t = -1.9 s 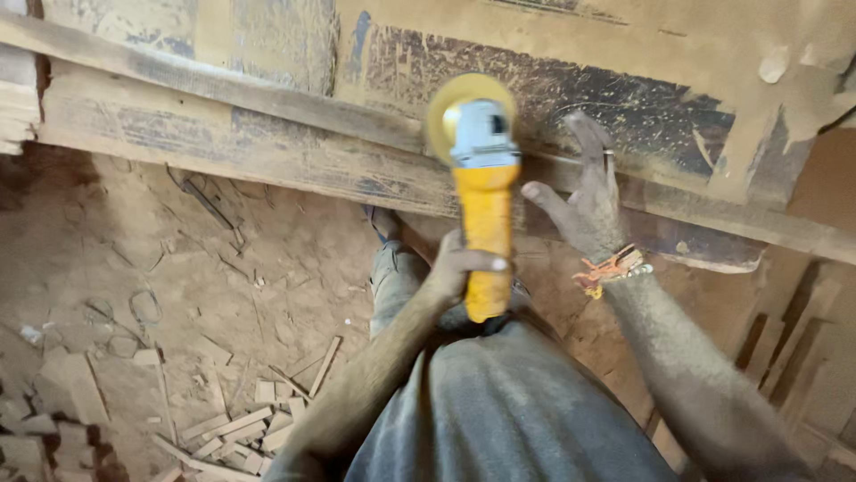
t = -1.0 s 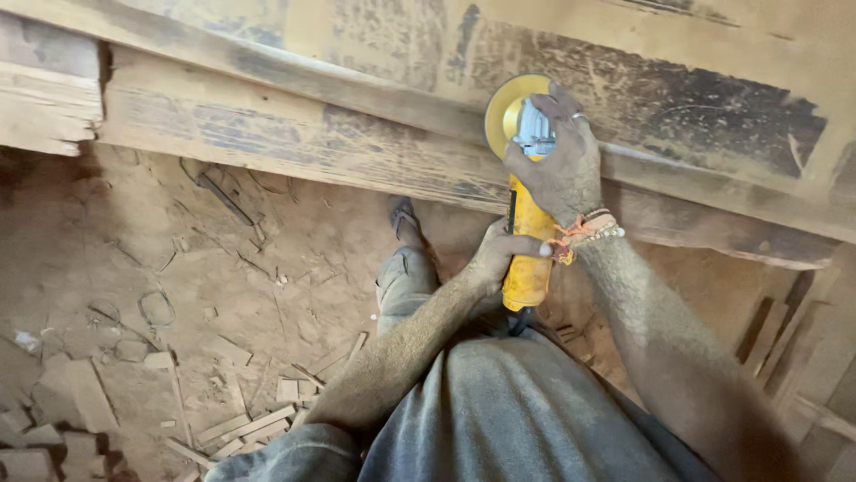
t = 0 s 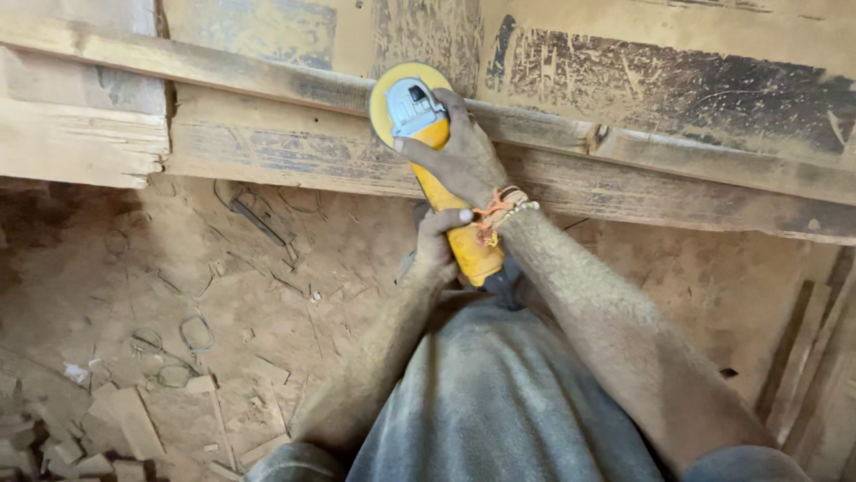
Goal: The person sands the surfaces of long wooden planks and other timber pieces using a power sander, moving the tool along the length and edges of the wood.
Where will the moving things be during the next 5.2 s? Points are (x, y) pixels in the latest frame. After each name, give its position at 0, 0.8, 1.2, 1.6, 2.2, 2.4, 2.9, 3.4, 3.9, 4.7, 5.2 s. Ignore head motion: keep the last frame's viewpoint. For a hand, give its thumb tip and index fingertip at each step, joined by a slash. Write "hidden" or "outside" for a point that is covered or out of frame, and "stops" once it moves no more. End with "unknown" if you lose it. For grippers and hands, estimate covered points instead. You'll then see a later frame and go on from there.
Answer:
yellow angle grinder with sanding disc: (435, 171) (579, 198) (658, 203) (729, 185) (572, 189) (520, 195) (407, 200) (607, 211) (742, 214) (354, 208) (345, 184)
long wooden plank with a knot: (586, 138) (586, 138) (586, 138) (586, 138) (586, 138) (586, 138) (586, 138) (586, 138) (586, 138) (551, 103) (569, 110)
left hand: (466, 216)/(474, 192) (599, 254)/(604, 231) (673, 263)/(673, 254) (735, 243)/(731, 231) (590, 239)/(594, 226) (546, 245)/(552, 229) (445, 244)/(457, 230) (620, 271)/(622, 244) (740, 277)/(732, 267) (425, 260)/(417, 217) (405, 233)/(404, 198)
right hand: (400, 148)/(442, 92) (554, 177)/(591, 123) (648, 177)/(687, 135) (735, 149)/(772, 117) (546, 158)/(578, 102) (490, 169)/(514, 112) (364, 183)/(378, 115) (588, 184)/(623, 133) (785, 167)/(813, 136) (507, 142)/(522, 121) (562, 142)/(583, 107)

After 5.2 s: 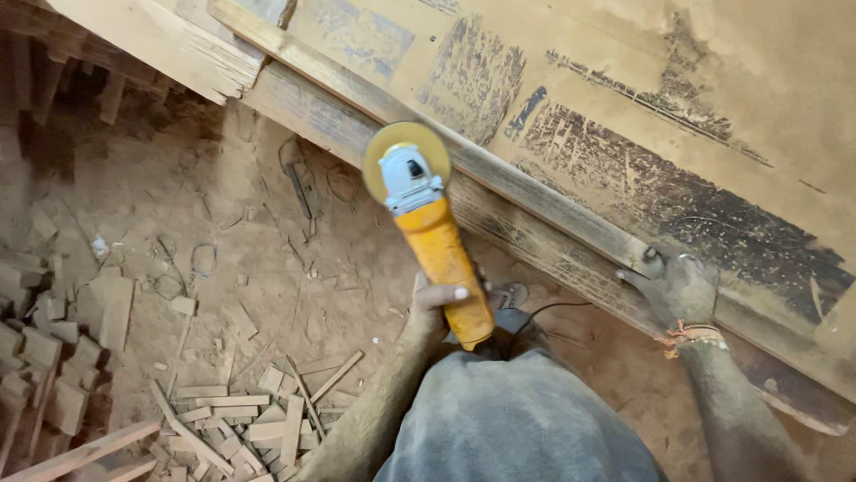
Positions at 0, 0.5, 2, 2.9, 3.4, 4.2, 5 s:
yellow angle grinder with sanding disc: (428, 230) (510, 243) (525, 247) (433, 188) (360, 152) (412, 220) (586, 316)
long wooden plank with a knot: (642, 258) (625, 307) stops
left hand: (460, 293)/(469, 263) (516, 298)/(524, 280) (527, 291)/(538, 288) (449, 232)/(459, 223) (395, 196)/(404, 195) (426, 271)/(436, 265) (580, 362)/(586, 369)
right hand: (618, 275)/(649, 253) (498, 246)/(552, 189) (519, 200)/(551, 178) (409, 147)/(431, 111) (315, 117)/(327, 74) (383, 181)/(411, 143) (591, 271)/(632, 250)

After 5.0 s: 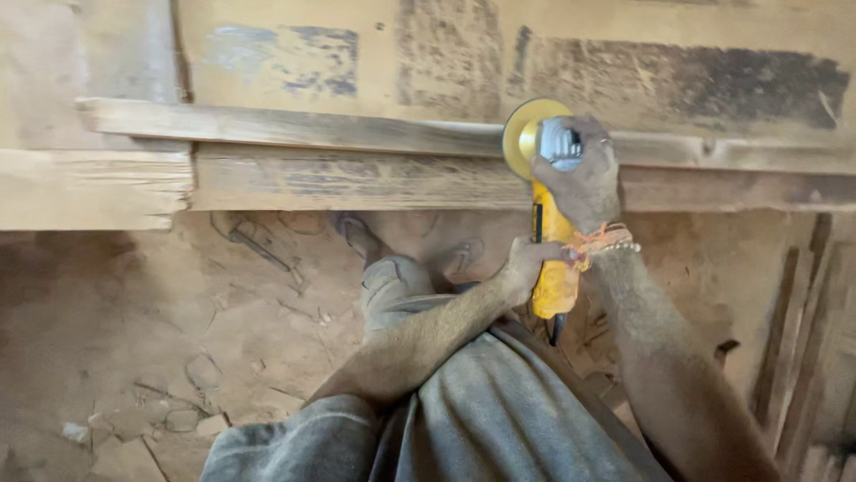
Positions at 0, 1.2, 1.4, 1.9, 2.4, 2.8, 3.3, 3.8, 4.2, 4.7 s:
yellow angle grinder with sanding disc: (554, 206) (535, 275) (540, 255) (556, 241) (610, 256) (580, 206) (533, 225) (514, 234) (463, 233) (369, 221)
long wooden plank with a knot: (705, 153) (568, 140) (573, 108) (573, 76) (672, 121) (670, 247) stops
left hand: (568, 252)/(575, 255) (286, 74)/(299, 31) (283, 46)/(287, 18) (318, 46)/outside (394, 162)/(410, 85) (553, 297)/(553, 261) (550, 287)/(547, 264) (540, 289)/(535, 270) (495, 283)/(492, 263) (415, 256)/(413, 237)
right hand: (539, 162)/(567, 124) (515, 267)/(525, 265) (517, 248)/(529, 249) (531, 233)/(546, 231) (581, 251)/(604, 244) (550, 220)/(586, 189) (510, 232)/(557, 180) (503, 206)/(530, 174) (433, 204)/(442, 163) (324, 201)/(321, 157)

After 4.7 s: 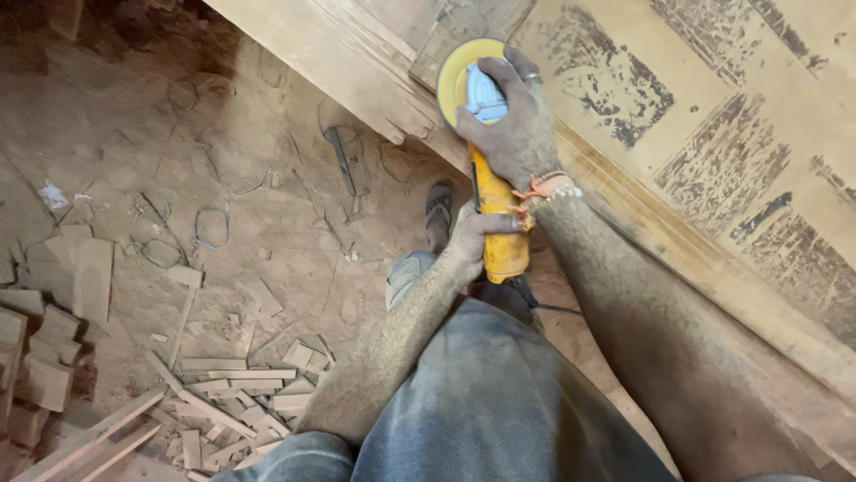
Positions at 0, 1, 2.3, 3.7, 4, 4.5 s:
yellow angle grinder with sanding disc: (492, 161) (542, 176) (500, 195) (514, 229) (562, 259) (651, 299)
left hand: (516, 222)/(518, 201) (552, 243)/(558, 222) (517, 259)/(520, 242) (514, 292)/(519, 274) (555, 320)/(559, 301) (636, 357)/(641, 346)
right hand: (463, 114)/(487, 62) (527, 127)/(557, 89) (477, 155)/(501, 112) (504, 182)/(537, 152) (562, 212)/(594, 187) (660, 258)/(701, 235)

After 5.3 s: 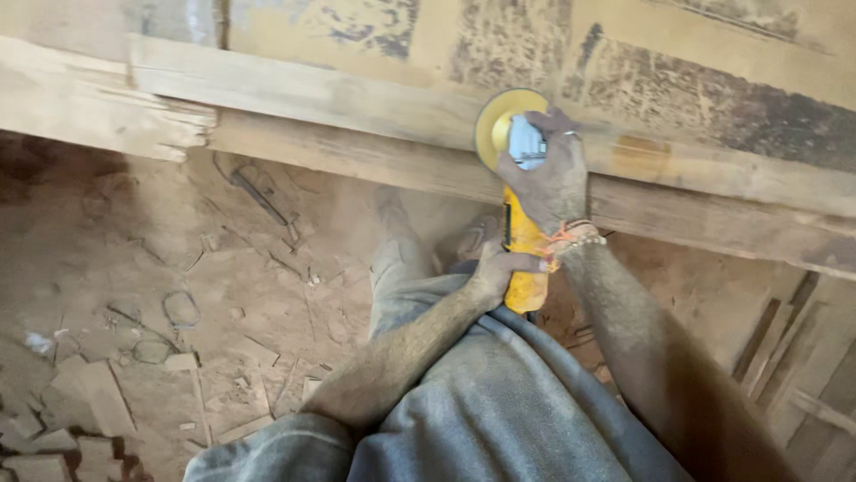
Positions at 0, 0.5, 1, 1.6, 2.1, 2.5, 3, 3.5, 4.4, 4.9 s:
yellow angle grinder with sanding disc: (523, 198) (359, 174) (433, 191) (557, 229) (667, 241) (751, 232) (679, 198) (541, 182) (604, 208) (746, 240)
left hand: (541, 262)/(544, 248) (397, 229)/(405, 213) (467, 251)/(475, 234) (573, 298)/(579, 277) (673, 310)/(678, 294) (752, 303)/(752, 290) (685, 263)/(682, 255) (561, 241)/(564, 221) (610, 267)/(613, 251) (741, 300)/(742, 293)
right hand: (506, 155)/(532, 118) (312, 155)/(348, 92) (390, 172)/(432, 107) (530, 209)/(581, 157) (652, 212)/(708, 169) (766, 199)/(814, 170) (674, 147)/(711, 106) (516, 138)/(540, 91) (594, 160)/(627, 118) (749, 186)/(796, 149)

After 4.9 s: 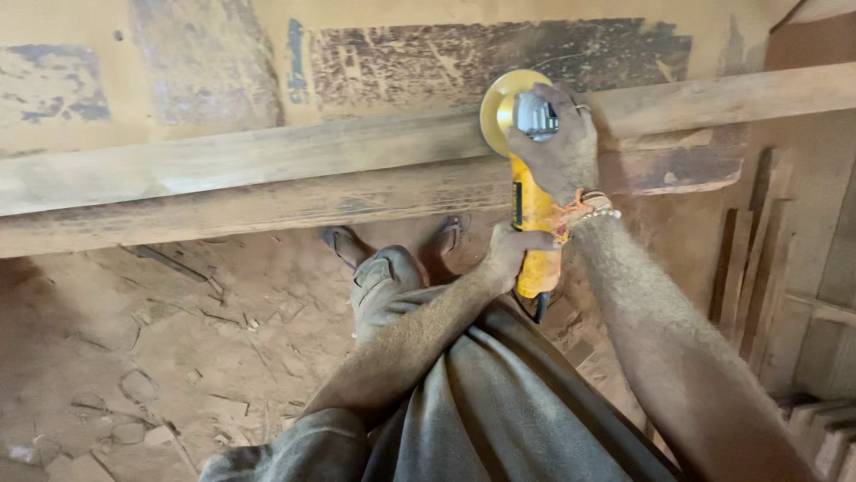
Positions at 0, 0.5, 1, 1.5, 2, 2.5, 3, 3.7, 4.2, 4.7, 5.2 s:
yellow angle grinder with sanding disc: (534, 183) (648, 190) (529, 218) (346, 240) (451, 226) (616, 203) (570, 199) (393, 259) (360, 271) (419, 255) (461, 265)
long wooden plank with a knot: (471, 133) (471, 133) (471, 133) (471, 133) (471, 133) (471, 133) (468, 143) (494, 165) (370, 173) (330, 185) (330, 185)
left hand: (551, 240)/(555, 233) (665, 255)/(662, 225) (557, 280)/(556, 255) (394, 293)/(395, 275) (481, 280)/(483, 261) (632, 266)/(628, 249) (587, 271)/(584, 252) (445, 324)/(439, 293) (424, 336)/(420, 303) (462, 305)/(463, 278) (502, 310)/(503, 293)
right hand: (513, 132)/(538, 88) (643, 142)/(679, 100) (509, 179)/(526, 135) (298, 220)/(301, 170) (413, 194)/(432, 146) (602, 158)/(625, 116) (715, 115)/(742, 92) (515, 147)/(536, 100) (511, 230)/(532, 173) (375, 243)/(411, 184) (423, 252)/(456, 186)

